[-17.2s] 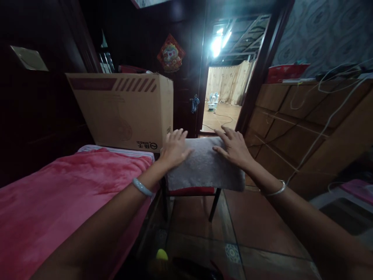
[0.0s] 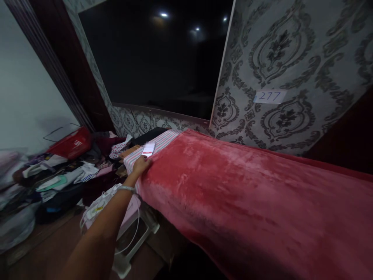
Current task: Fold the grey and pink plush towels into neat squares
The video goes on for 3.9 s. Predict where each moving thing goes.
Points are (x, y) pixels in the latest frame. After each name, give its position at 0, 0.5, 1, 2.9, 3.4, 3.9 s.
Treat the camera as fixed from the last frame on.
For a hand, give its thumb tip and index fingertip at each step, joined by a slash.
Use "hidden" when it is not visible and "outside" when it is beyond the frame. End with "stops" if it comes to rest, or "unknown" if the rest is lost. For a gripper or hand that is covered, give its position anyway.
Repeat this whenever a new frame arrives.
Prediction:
large pink plush towel: (256, 198) (254, 198) (265, 210) (250, 202) (254, 204) (271, 212)

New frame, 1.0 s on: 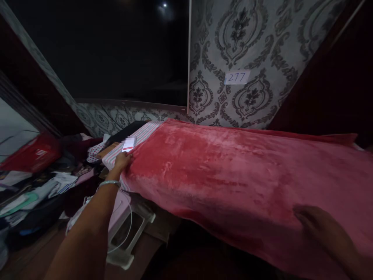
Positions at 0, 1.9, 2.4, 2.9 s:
large pink plush towel: (239, 179) (230, 176) (232, 177) (244, 180)
right hand: (295, 212)/(292, 212) (242, 179)/(242, 166) (247, 167)/(245, 169) (254, 166)/(254, 168)

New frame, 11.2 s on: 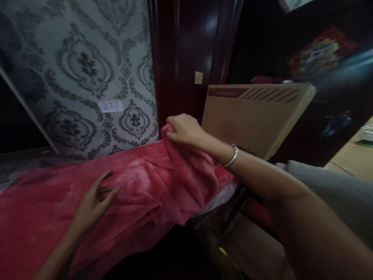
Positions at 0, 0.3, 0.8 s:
large pink plush towel: (128, 202) (113, 207) (133, 198)
left hand: (127, 186)/(118, 168) (155, 191)/(151, 185) (151, 178)/(146, 175)
right hand: (168, 132)/(170, 131) (144, 189)/(144, 184) (213, 199)/(206, 187)

